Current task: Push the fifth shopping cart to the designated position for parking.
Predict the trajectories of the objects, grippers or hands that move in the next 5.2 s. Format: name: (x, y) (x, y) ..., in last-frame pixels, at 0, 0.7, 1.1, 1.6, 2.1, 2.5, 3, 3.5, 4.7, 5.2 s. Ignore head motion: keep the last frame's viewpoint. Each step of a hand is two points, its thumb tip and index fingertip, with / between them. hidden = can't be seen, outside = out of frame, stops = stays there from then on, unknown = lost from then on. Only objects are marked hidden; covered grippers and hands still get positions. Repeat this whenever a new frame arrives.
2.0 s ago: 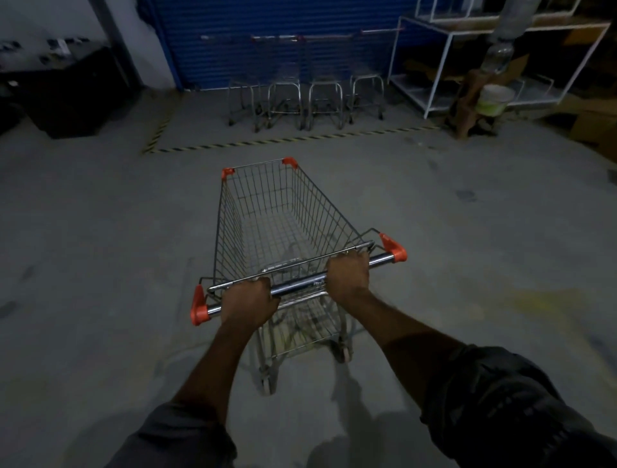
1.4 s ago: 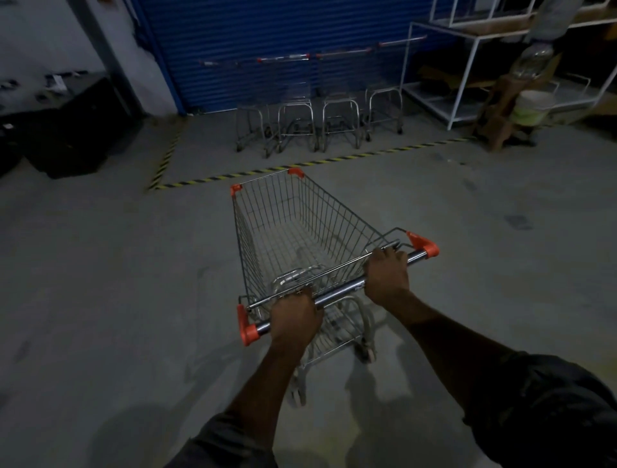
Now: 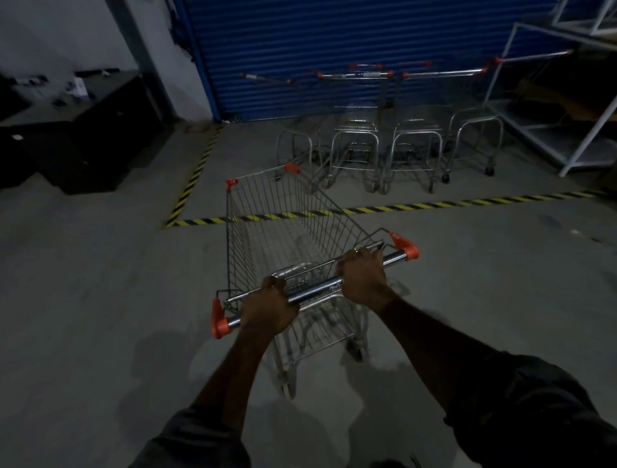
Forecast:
wire shopping cart with orange corners: (287, 247) (258, 180) (241, 157) (227, 139) (215, 123) (212, 114) (219, 107) (218, 102) (216, 103) (209, 102)
left hand: (298, 307)/(279, 292) (265, 186)/(253, 173) (237, 153)/(229, 149) (219, 131)/(213, 124) (197, 114)/(195, 109) (185, 103)/(185, 105) (189, 97)/(189, 100) (188, 89)/(189, 93) (203, 84)/(204, 89) (188, 83)/(191, 88)
right hand: (348, 280)/(347, 273) (290, 177)/(287, 173) (258, 145)/(258, 144) (237, 123)/(238, 123) (212, 105)/(215, 108) (202, 102)/(207, 98) (203, 93)/(208, 91) (202, 90)/(207, 86) (211, 88)/(212, 89) (199, 92)/(200, 88)

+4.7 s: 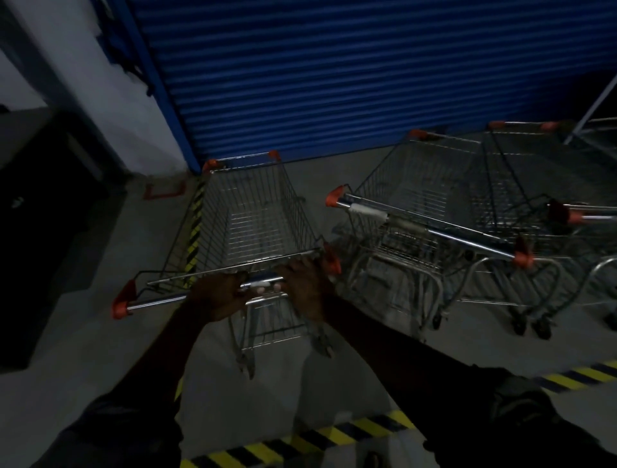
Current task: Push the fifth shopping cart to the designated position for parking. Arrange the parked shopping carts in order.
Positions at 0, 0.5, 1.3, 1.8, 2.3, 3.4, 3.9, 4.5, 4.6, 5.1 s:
wire shopping cart with orange corners: (246, 236) (230, 236) (226, 235) stops
wire shopping cart with orange corners: (426, 207) (426, 207) (426, 207) (421, 205) (415, 211) (367, 213) (354, 215) (362, 217) stops
left hand: (262, 291)/(251, 273) (213, 301)/(212, 282) (324, 251)/(324, 234) (392, 245)/(392, 211) (380, 254)/(382, 229) (396, 271)/(386, 259) (384, 270)/(379, 253) (338, 275)/(315, 249) (318, 286)/(291, 255) (297, 292)/(293, 259)
right hand: (282, 285)/(276, 276) (242, 298)/(240, 280) (353, 247)/(354, 234) (418, 255)/(423, 224) (414, 265)/(421, 229) (427, 265)/(424, 256) (416, 257)/(419, 249) (412, 265)/(421, 259) (404, 267)/(418, 261) (359, 276)/(354, 264)

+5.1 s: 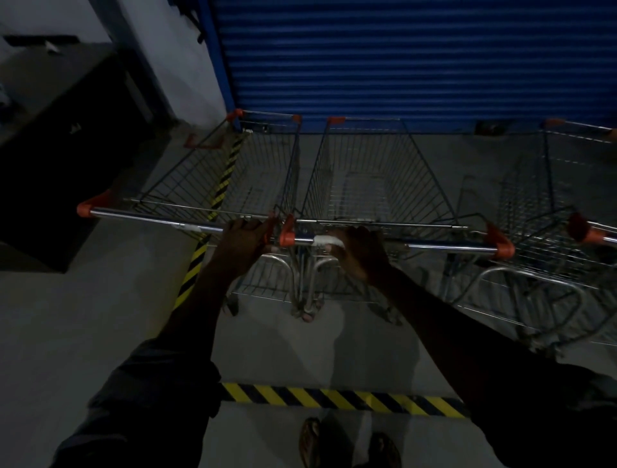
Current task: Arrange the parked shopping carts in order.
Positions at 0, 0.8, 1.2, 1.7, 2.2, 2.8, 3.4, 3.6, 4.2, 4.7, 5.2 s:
wire shopping cart with orange corners: (374, 198) (378, 198) (375, 196) (367, 199) (355, 199) (355, 199) (355, 199) (355, 199) (355, 199) (362, 195) (361, 197)
wire shopping cart with orange corners: (583, 198) (583, 198) (583, 198) (583, 198) (583, 198) (598, 210) (564, 208) (541, 203) (512, 193) stops
left hand: (267, 249)/(270, 218) (278, 248)/(274, 218) (307, 255)/(295, 221) (446, 268)/(450, 247) (580, 266)/(583, 238) outside (616, 262)/(601, 250) (587, 255)/(573, 241) (601, 255)/(575, 227) (546, 258)/(519, 219) (530, 256)/(514, 224)
right hand: (328, 246)/(329, 235) (331, 246)/(334, 240) (357, 263)/(359, 240) (466, 280)/(465, 252) outside/(615, 241) outside outside outside (603, 253)/(590, 240) (563, 249)/(561, 238) (569, 247)/(559, 233)

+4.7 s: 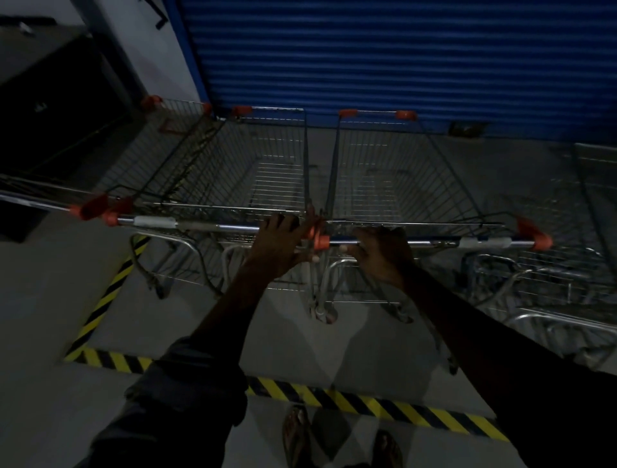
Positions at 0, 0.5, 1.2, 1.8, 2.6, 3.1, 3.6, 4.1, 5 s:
wire shopping cart with orange corners: (593, 236) (593, 236) (593, 236) (593, 236) (593, 236) (593, 236) outside outside (584, 217)
left hand: (319, 253)/(310, 214) (311, 250)/(309, 219) (301, 254)/(308, 225) (312, 259)/(311, 227) (349, 262)/(347, 222) (517, 289)/(515, 256) outside outside outside
right hand: (345, 246)/(356, 236) (348, 244)/(358, 232) (353, 244)/(366, 233) (352, 246)/(364, 237) (368, 250)/(373, 230) (543, 283)/(536, 252) outside outside outside

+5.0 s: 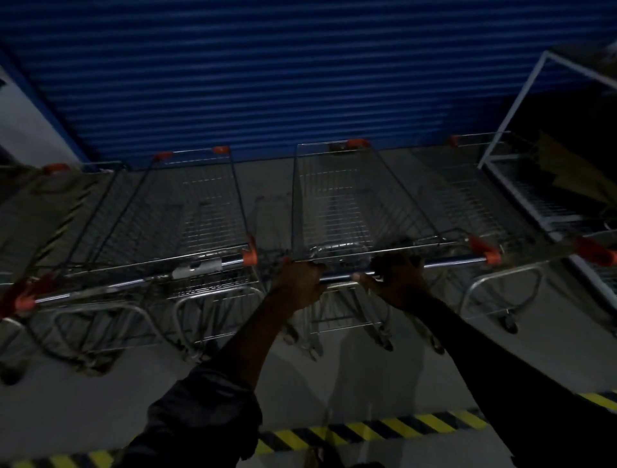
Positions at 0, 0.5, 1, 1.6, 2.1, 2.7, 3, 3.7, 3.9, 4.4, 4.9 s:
wire shopping cart with orange corners: (178, 230) (178, 230) (178, 230) (187, 221) (193, 216) (188, 220) (191, 228) (190, 231) (188, 231) (193, 220) (193, 220)
wire shopping cart with orange corners: (352, 220) (324, 206) (317, 204) (318, 208) (322, 197) (314, 206) (311, 210) (317, 212) (317, 213) (314, 211) (303, 215)
left hand: (326, 283)/(323, 271) (313, 263)/(313, 249) (292, 260)/(281, 253) (274, 276)/(270, 265) (296, 252)/(290, 240) (265, 283)/(266, 269) (263, 289)/(263, 275) (261, 297)/(262, 278) (272, 287)/(266, 269) (354, 265)/(342, 237) (425, 253)/(421, 238)
right hand: (357, 275)/(376, 277) (343, 244)/(362, 243) (327, 244)/(339, 237) (327, 245)/(342, 246) (337, 225)/(354, 229) (320, 245)/(339, 246) (317, 252)/(332, 248) (315, 259)/(331, 255) (316, 259)/(334, 257) (379, 238)/(389, 238) (497, 241)/(500, 236)

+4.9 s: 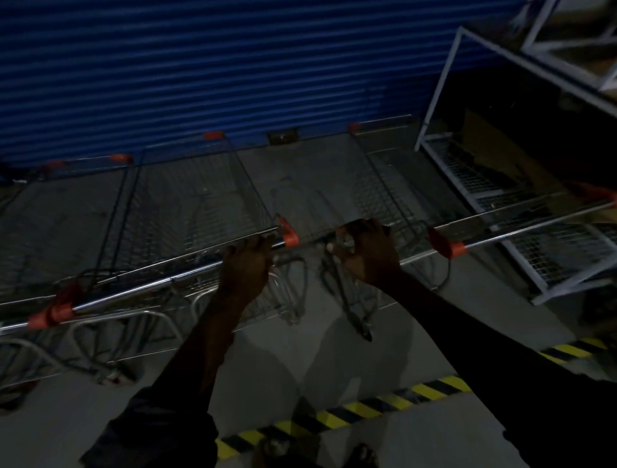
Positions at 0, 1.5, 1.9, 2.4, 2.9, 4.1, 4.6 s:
wire shopping cart with orange corners: (188, 224) (188, 224) (188, 224) (188, 224) (188, 224) (215, 226) (225, 228)
wire shopping cart with orange corners: (439, 193) (482, 177) (446, 175) (404, 176) (374, 174) (359, 183) (364, 193)
left hand: (270, 263)/(270, 247) (493, 248)/(469, 238) (399, 233)/(391, 222) (350, 240)/(347, 232) (345, 253)/(342, 232) (328, 269)/(316, 254) (295, 291)/(283, 251)
right hand: (332, 246)/(342, 239) (524, 209)/(525, 226) (448, 231)/(453, 224) (400, 229)/(405, 223) (388, 225)/(394, 222) (364, 244)/(367, 238) (343, 264)/(339, 233)

